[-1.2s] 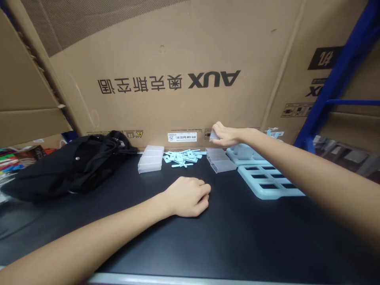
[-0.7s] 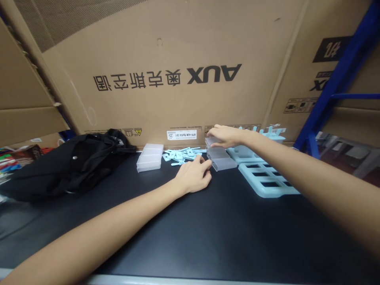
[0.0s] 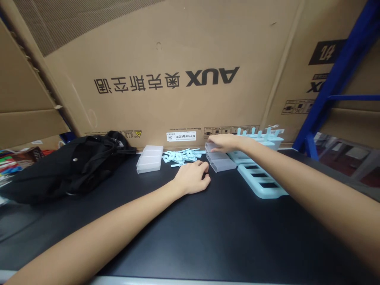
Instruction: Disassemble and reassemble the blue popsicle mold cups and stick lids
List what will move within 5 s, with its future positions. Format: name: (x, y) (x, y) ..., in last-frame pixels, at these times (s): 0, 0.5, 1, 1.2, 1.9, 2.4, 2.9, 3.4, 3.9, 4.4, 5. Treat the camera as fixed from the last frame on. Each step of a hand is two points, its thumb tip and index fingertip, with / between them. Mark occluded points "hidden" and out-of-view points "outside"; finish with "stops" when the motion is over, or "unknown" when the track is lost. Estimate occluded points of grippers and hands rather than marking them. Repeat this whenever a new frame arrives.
translucent popsicle mold cup: hidden hidden (262, 151) (262, 151) (262, 151) (263, 149) (248, 155) (225, 164) (217, 177) (189, 144) (183, 138)
blue popsicle stick: hidden hidden (270, 133) (270, 133) (269, 132) (269, 132) (243, 136) (211, 141) hidden hidden hidden
blue oval mold lid: hidden hidden (264, 143) (264, 143) (264, 143) (265, 140) (247, 146) (221, 156) (208, 172) (184, 145) (180, 142)
left hand: (207, 175)/(206, 173) (208, 174)/(208, 169) (208, 175)/(208, 170) (209, 174)/(208, 169) (210, 173)/(216, 168) (211, 173)/(218, 166) (211, 158)/(211, 156) (213, 125)/(208, 130) (178, 139)/(180, 137) (167, 158)/(171, 159) (189, 189)/(193, 186)
right hand: (212, 151)/(210, 144) (212, 149)/(210, 144) (279, 138)/(286, 133) (273, 143)/(273, 145) (253, 152)/(266, 158) (253, 151)/(268, 151) unknown

